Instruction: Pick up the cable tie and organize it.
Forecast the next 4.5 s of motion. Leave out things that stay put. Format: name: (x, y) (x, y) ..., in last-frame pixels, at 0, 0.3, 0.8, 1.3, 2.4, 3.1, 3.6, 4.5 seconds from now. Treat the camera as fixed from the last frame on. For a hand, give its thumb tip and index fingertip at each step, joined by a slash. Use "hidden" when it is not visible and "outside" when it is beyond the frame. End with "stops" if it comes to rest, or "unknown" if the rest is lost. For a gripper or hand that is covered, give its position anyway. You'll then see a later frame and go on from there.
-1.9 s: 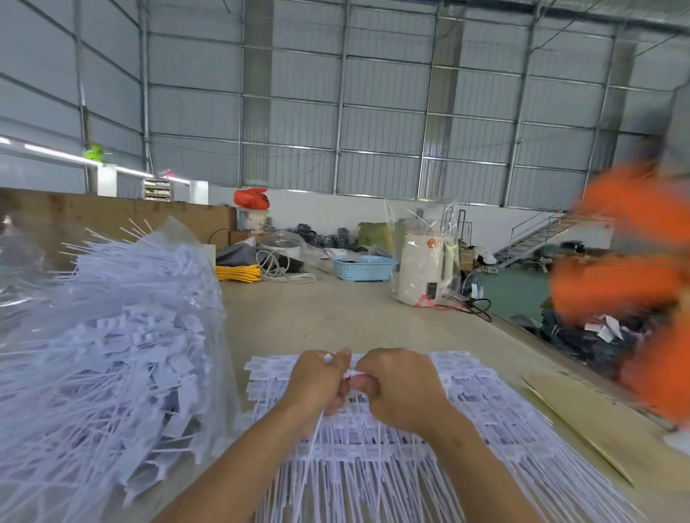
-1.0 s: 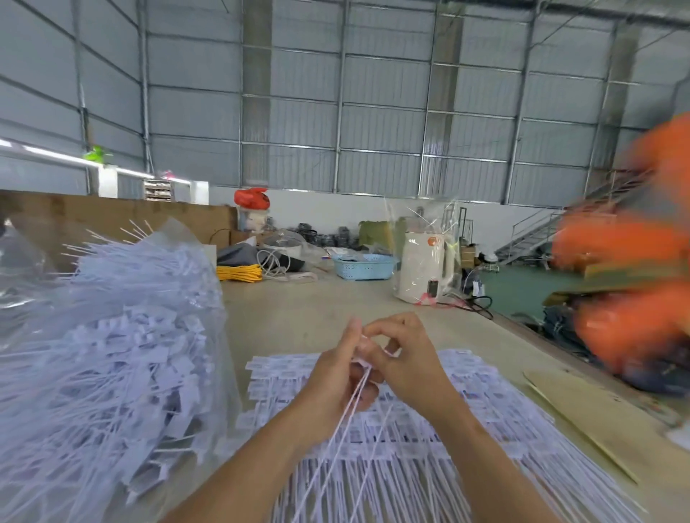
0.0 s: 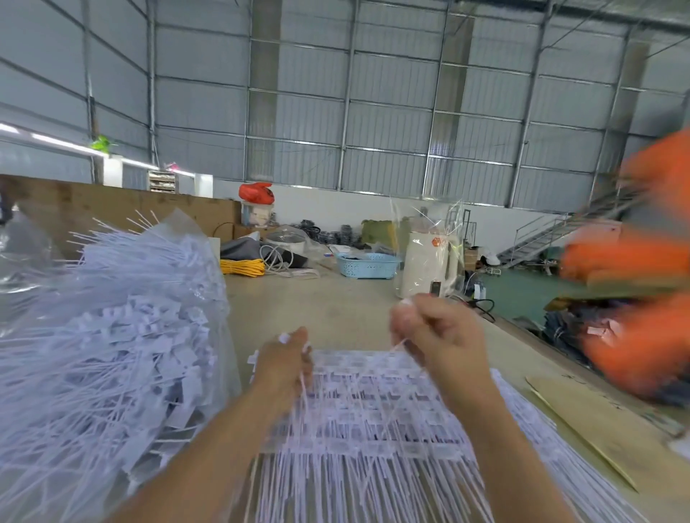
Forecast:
white cable tie bunch: (296, 350) (361, 351) (353, 355) (347, 356) (367, 329) (150, 321) hidden hidden
left hand: (309, 326)/(307, 346) (363, 327)/(378, 354) (369, 336)/(365, 350) (362, 334)/(352, 357) (390, 340)/(388, 344) (159, 335)/(154, 314) (201, 324)/(151, 286) (300, 365)/(292, 362)
right hand: (390, 304)/(394, 342) (372, 340)/(372, 346) (364, 355)/(374, 384) (359, 355)/(372, 381) (398, 308)/(383, 295) (371, 338)/(368, 329) (367, 346)/(367, 339) (376, 378)/(379, 372)

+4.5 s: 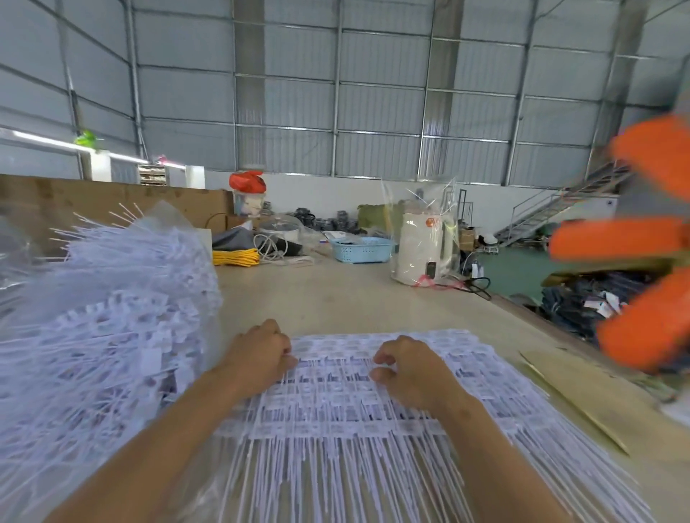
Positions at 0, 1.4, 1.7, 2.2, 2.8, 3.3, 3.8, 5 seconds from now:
white cable tie strip: (361, 343) (372, 334) (359, 353) (405, 368) (422, 383) (440, 388) (459, 349) (448, 380)
white cable tie bunch: hidden hidden hidden hidden hidden hidden (277, 335) (139, 176)
left hand: (295, 351)/(287, 349) (316, 307)/(317, 312) (321, 322)/(321, 340) (309, 314)/(306, 346) (313, 293)/(348, 323) (331, 319)/(341, 346) (301, 323)/(293, 345) (156, 150)/(162, 180)
right hand: (371, 360)/(374, 354) (349, 329)/(339, 319) (330, 343)/(324, 362) (310, 342)/(317, 362) (315, 326)/(316, 327) (320, 346)/(329, 352) (324, 325)/(346, 349) (339, 339)/(354, 368)

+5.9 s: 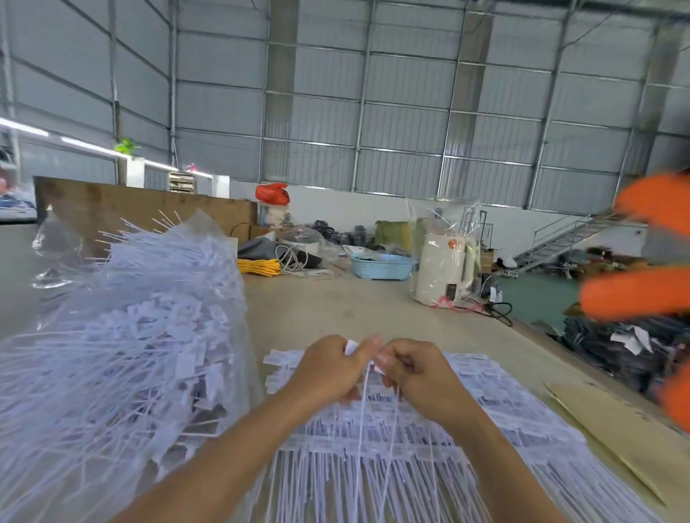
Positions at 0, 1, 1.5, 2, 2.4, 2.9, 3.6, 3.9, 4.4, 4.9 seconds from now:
white cable tie strip: (464, 399) (498, 389) (454, 397) (458, 394) (471, 387) (486, 405) (483, 412) (476, 408) (448, 393) (439, 395)
white cable tie bunch: hidden (284, 336) (366, 350) (349, 355) (345, 346) (248, 191) hidden hidden hidden hidden
left hand: (381, 332)/(370, 369) (299, 319)/(304, 328) (388, 339)/(388, 361) (366, 340)/(368, 363) (360, 336)/(365, 352) (231, 146)/(254, 178) (198, 325)/(174, 308) (308, 295)/(302, 269) (367, 351)/(371, 352) (379, 351)/(384, 379)
right hand: (373, 352)/(378, 376) (405, 321)/(411, 346) (374, 335)/(357, 322) (367, 365)/(380, 387) (362, 356)/(389, 378) (382, 348)/(389, 360) (376, 353)/(381, 368) (370, 350)/(378, 362) (363, 370)/(382, 344) (372, 370)/(385, 404)

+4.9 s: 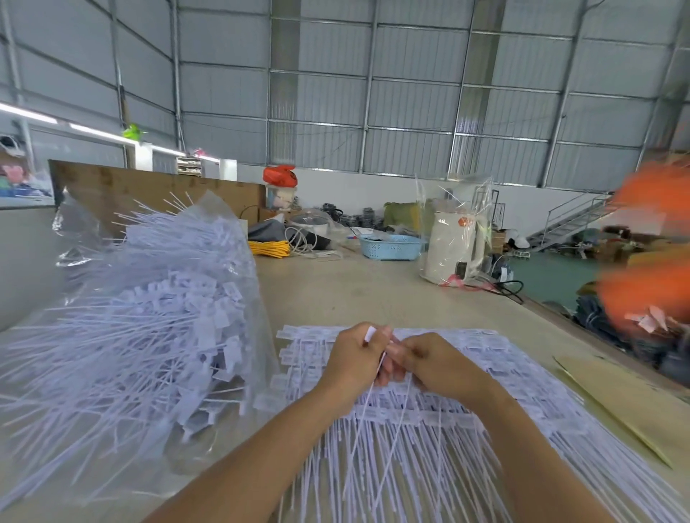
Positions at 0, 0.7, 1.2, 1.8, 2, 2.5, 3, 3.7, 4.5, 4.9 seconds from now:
white cable tie strip: (447, 364) (481, 355) (454, 344) (405, 331) (477, 334) (470, 339) (464, 339) (410, 344) (465, 313) (434, 302)
white cable tie bunch: hidden (359, 321) (383, 311) (355, 317) (327, 324) (238, 198) hidden hidden hidden hidden
white cable tie bunch: hidden hidden hidden hidden hidden hidden hidden hidden (307, 316) (390, 324)
left hand: (389, 324)/(394, 350) (359, 299)/(376, 315) (403, 299)/(405, 332) (374, 306)/(374, 326) (337, 308)/(336, 322) (261, 192)/(251, 207) (234, 288)/(192, 269) (390, 321)/(397, 347) (325, 302)/(329, 316) (385, 289)/(408, 314)
right hand: (382, 342)/(395, 373) (390, 308)/(393, 326) (391, 299)/(371, 288) (378, 323)/(389, 341) (386, 312)/(393, 322) (420, 299)/(426, 316) (410, 301)/(409, 310) (388, 339)/(393, 324) (430, 292)/(429, 308) (412, 286)/(414, 309)

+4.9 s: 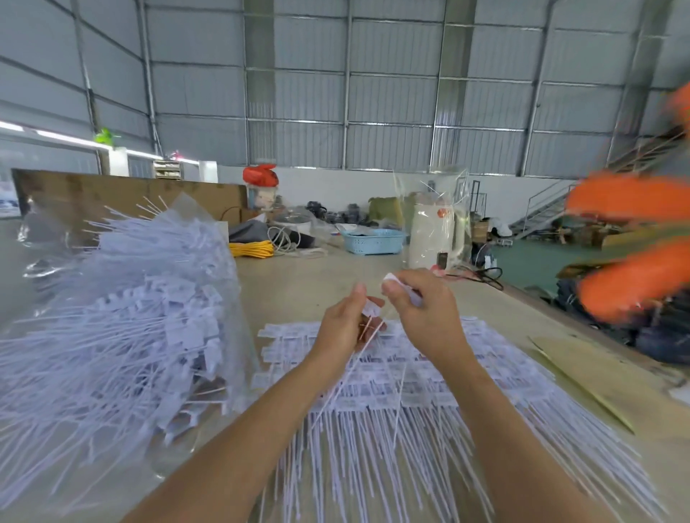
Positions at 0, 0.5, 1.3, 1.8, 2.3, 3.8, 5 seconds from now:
white cable tie strip: (408, 291) (387, 301) (372, 308) (433, 296) (428, 293) (370, 326) (383, 320)
white cable tie bunch: (368, 315) (352, 294) (345, 297) (295, 238) hidden hidden hidden
left hand: (361, 281)/(385, 305) (371, 282)/(376, 294) (360, 286)/(364, 306) (298, 210)/(310, 228) (180, 286)/(165, 281) (373, 308)/(373, 330) (381, 287)/(397, 325)
right hand: (386, 277)/(388, 299) (375, 299)/(363, 274) (376, 321)/(386, 331) (417, 282)/(413, 302) (410, 275)/(411, 296) (371, 325)/(377, 345) (378, 300)/(365, 301)

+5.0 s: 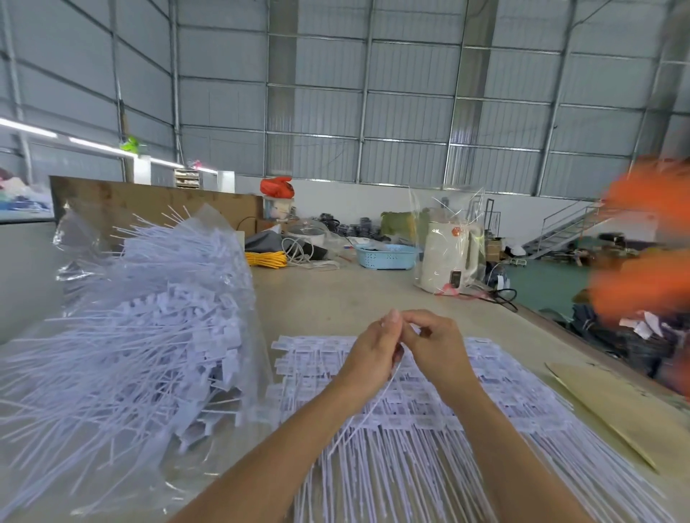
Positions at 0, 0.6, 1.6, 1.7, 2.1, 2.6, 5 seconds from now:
white cable tie strip: (399, 340) (413, 321) hidden hidden hidden hidden hidden
white cable tie strip: hidden hidden (374, 343) (374, 343) (374, 343) (384, 332) (382, 386)
left hand: (399, 306)/(413, 345) (421, 333)/(416, 334) (141, 314)/(146, 317) (142, 314)/(148, 316) (325, 312)/(340, 311) (307, 319)/(313, 316) (316, 356)/(296, 358)
right hand: (394, 319)/(381, 319) (413, 307)/(414, 306) (426, 307)/(418, 311) (423, 311)/(416, 315) (415, 355)/(409, 359) (415, 349)/(416, 333) (477, 476)/(472, 447)

